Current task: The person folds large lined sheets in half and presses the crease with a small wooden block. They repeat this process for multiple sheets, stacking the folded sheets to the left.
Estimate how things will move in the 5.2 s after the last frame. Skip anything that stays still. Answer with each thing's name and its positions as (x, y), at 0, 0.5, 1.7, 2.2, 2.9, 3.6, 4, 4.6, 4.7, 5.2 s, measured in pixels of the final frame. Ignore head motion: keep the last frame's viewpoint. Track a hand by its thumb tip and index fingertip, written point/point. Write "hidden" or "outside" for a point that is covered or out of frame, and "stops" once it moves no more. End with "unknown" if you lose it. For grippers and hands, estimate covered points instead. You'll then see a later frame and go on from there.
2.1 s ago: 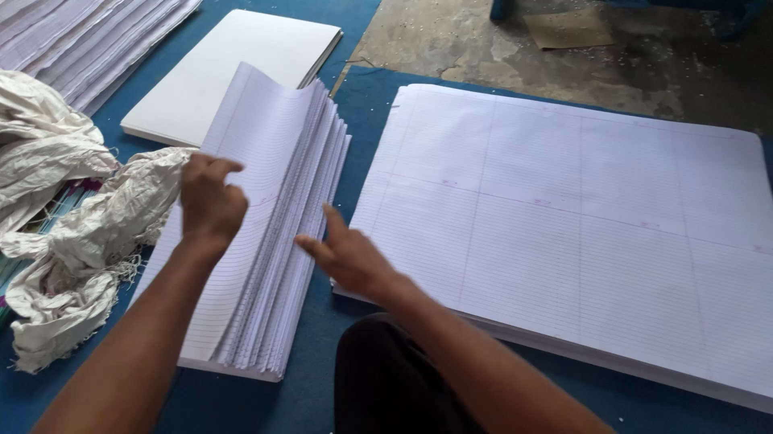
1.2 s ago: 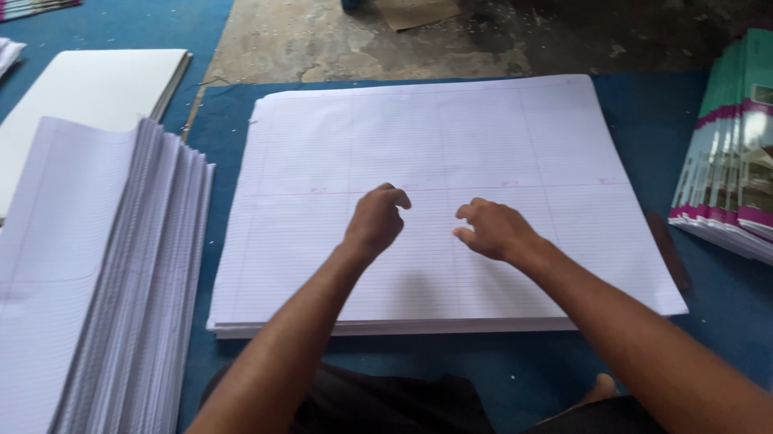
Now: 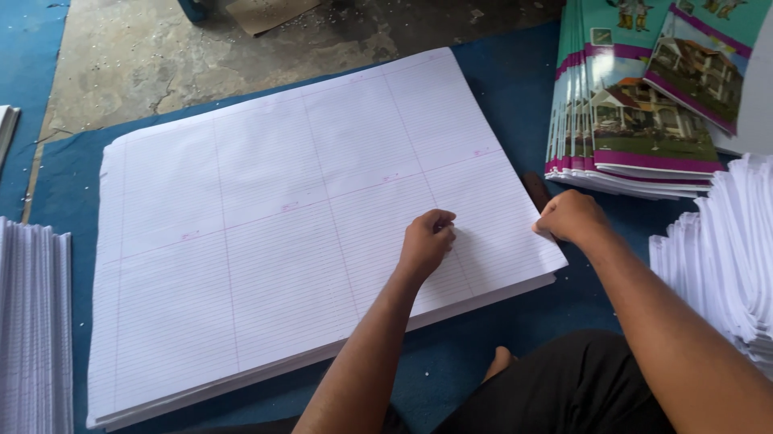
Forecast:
bunch of large lined sheets: (326, 205) (327, 206) (329, 199) (332, 201) (337, 197) stops
left hand: (448, 228)/(452, 218) (450, 228)/(454, 220) (462, 201)/(459, 194) (461, 172)/(456, 173) (436, 146)/(440, 155) (430, 143)/(438, 151) (448, 133)/(442, 145) (454, 142)/(441, 146) (456, 141)/(442, 142) (458, 159)/(445, 132)
right hand: (537, 230)/(544, 228) (542, 227)/(545, 224) (554, 245)/(563, 264) (498, 273)/(512, 273) (530, 278)/(548, 275) (533, 281)/(556, 279) stops

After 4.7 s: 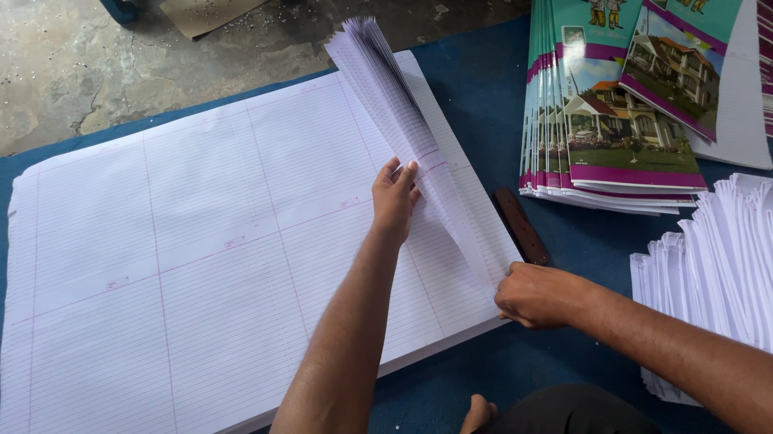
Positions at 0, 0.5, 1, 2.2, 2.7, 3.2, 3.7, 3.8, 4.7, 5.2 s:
bunch of large lined sheets: (278, 231) (277, 231) (276, 233) (277, 232) (278, 232) (278, 232) (277, 233) (278, 233) (258, 237) (273, 238)
left hand: (413, 160)/(401, 157) (417, 179)/(402, 147) (417, 163)/(421, 159) (414, 165)/(427, 169) (417, 167)/(426, 173) (413, 167)/(423, 175) (418, 163)/(406, 149) (414, 163)/(390, 149) (408, 155)/(405, 178) (280, 216)/(281, 220)
right hand: (501, 320)/(523, 313) (501, 318)/(524, 313) (500, 318)/(522, 311) (500, 318)/(521, 312) (501, 318)/(522, 311) (480, 286)/(525, 277) (426, 233)/(460, 183) (439, 223)/(462, 192) (412, 208)/(423, 215) (310, 260)/(330, 255)

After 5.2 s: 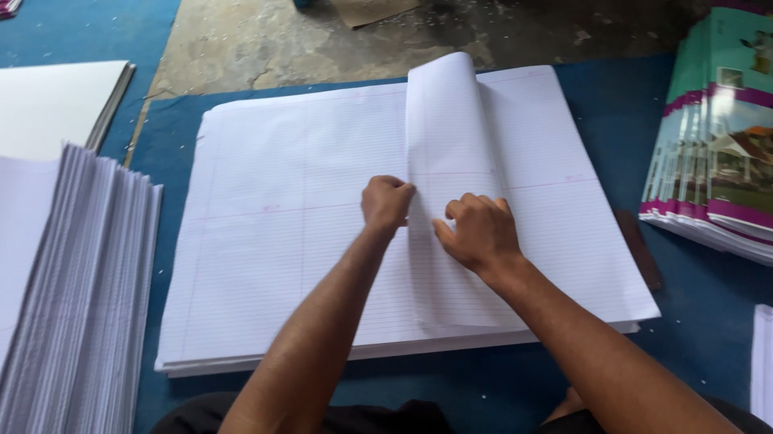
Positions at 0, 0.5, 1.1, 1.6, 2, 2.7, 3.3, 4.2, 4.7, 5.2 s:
bunch of large lined sheets: (405, 203) (350, 208) (311, 209) (303, 211) (301, 212) (304, 212) (309, 212) (302, 220) (300, 217) (298, 213)
left hand: (411, 187)/(408, 192) (303, 217)/(298, 221) (223, 222)/(218, 225) (207, 224)/(203, 227) (206, 227)/(200, 229) (204, 228)/(200, 229) (223, 222)/(215, 203) (343, 257)/(327, 193) (335, 256)/(320, 194) (336, 255)/(320, 193)
right hand: (438, 225)/(454, 226) (412, 236)/(437, 191) (370, 234)/(390, 187) (362, 235)/(380, 190) (364, 216)/(385, 181) (368, 202)/(388, 169) (363, 214)/(381, 173) (417, 206)/(435, 176) (605, 217)/(610, 202) (637, 244)/(650, 229)

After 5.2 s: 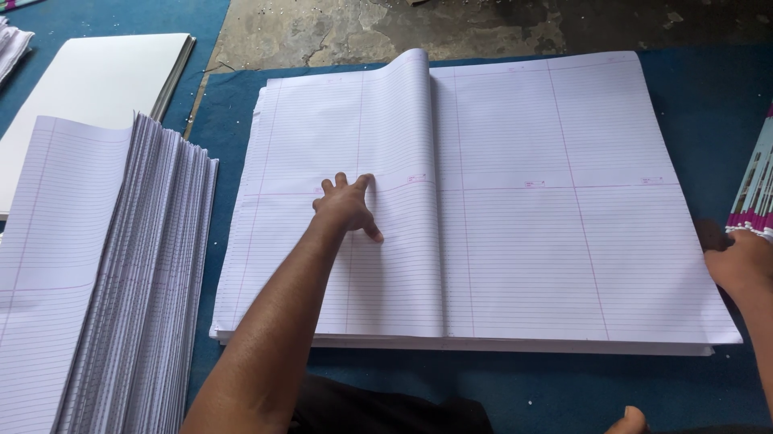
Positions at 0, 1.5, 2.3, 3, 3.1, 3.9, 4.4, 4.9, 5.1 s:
bunch of large lined sheets: (347, 197) (347, 200) (355, 202) (361, 201) (367, 211) (354, 201) (349, 198) (343, 198) (341, 199)
small dark wooden block: (717, 247) (458, 230) (457, 135) (458, 85) (458, 82) (451, 122) (449, 177) (449, 226) (450, 248)
left hand: (383, 240)/(369, 177) (384, 246)/(385, 183) stops
right hand: (711, 249)/(729, 234) (448, 242)/(425, 221) (449, 142)/(435, 124) (449, 90)/(449, 66) (450, 87)/(452, 64) (439, 133)/(429, 111) (435, 185)/(419, 163) (433, 236)/(413, 215) (434, 260)/(411, 240)

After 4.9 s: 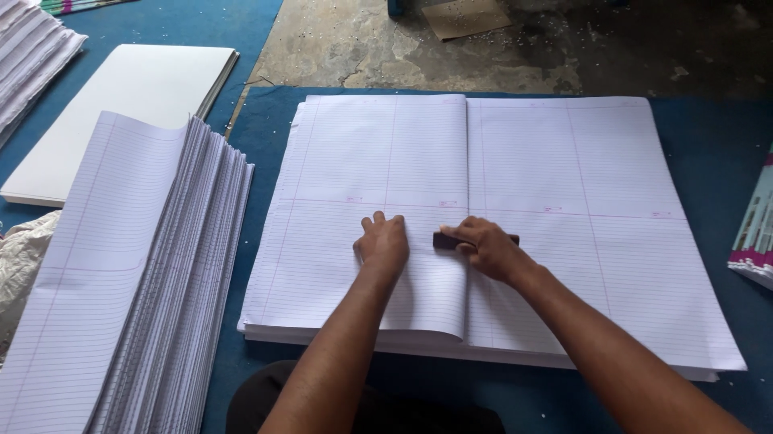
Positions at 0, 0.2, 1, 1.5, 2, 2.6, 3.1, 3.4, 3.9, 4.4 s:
bunch of large lined sheets: (374, 209) (374, 209) (373, 209) (375, 208) (372, 208) (377, 208) (374, 209) (374, 207) (385, 208) (437, 214)
small dark wooden block: (476, 241) (476, 261) (486, 310) (512, 262) (565, 252) stops
left hand: (396, 234)/(398, 230) (395, 233)/(397, 230) (390, 239)/(397, 231) (392, 240)/(397, 225) (400, 250)/(396, 229) (304, 226)/(283, 220) (297, 229)/(277, 226) (298, 229)/(278, 226) (296, 230)/(282, 228) (337, 229)/(338, 229)
right hand: (457, 250)/(439, 230) (457, 273)/(436, 252) (473, 323)/(448, 318) (493, 269)/(482, 248) (559, 240)/(561, 233) (487, 215)/(496, 204) (442, 201)/(465, 202) (444, 209)/(474, 206) (468, 192)/(467, 202) (521, 194)/(520, 200)

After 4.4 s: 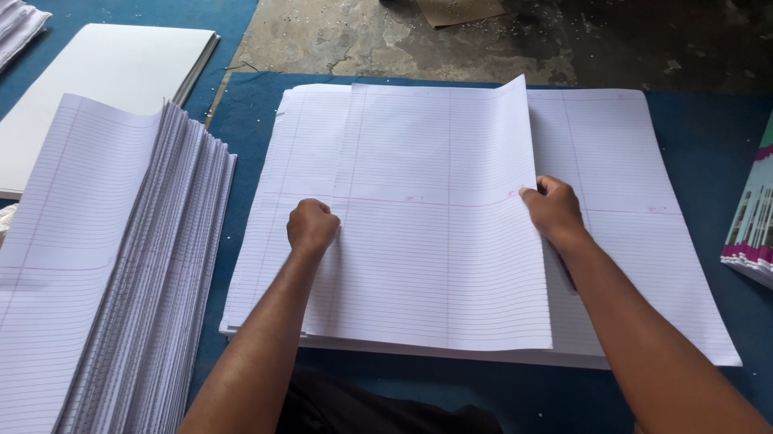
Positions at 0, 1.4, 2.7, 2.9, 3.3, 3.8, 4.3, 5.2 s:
bunch of large lined sheets: (435, 210) (402, 203) (394, 206) stops
small dark wooden block: (568, 248) (568, 248) (568, 248) (568, 248) (568, 248) (568, 248) (567, 252) (444, 239)
left hand: (330, 224)/(330, 224) (354, 217)/(342, 215) (352, 220)/(346, 214) (351, 220)/(345, 214) (343, 218)/(343, 203) (378, 236)/(372, 226) (383, 249)/(371, 220) (383, 246)/(394, 190)
right hand: (522, 190)/(521, 196) (415, 209)/(425, 177) (411, 210)/(423, 177) (408, 212)/(423, 179) (400, 214)/(423, 183) (448, 194)/(455, 175) (552, 248)/(575, 244) (435, 249)/(421, 228)

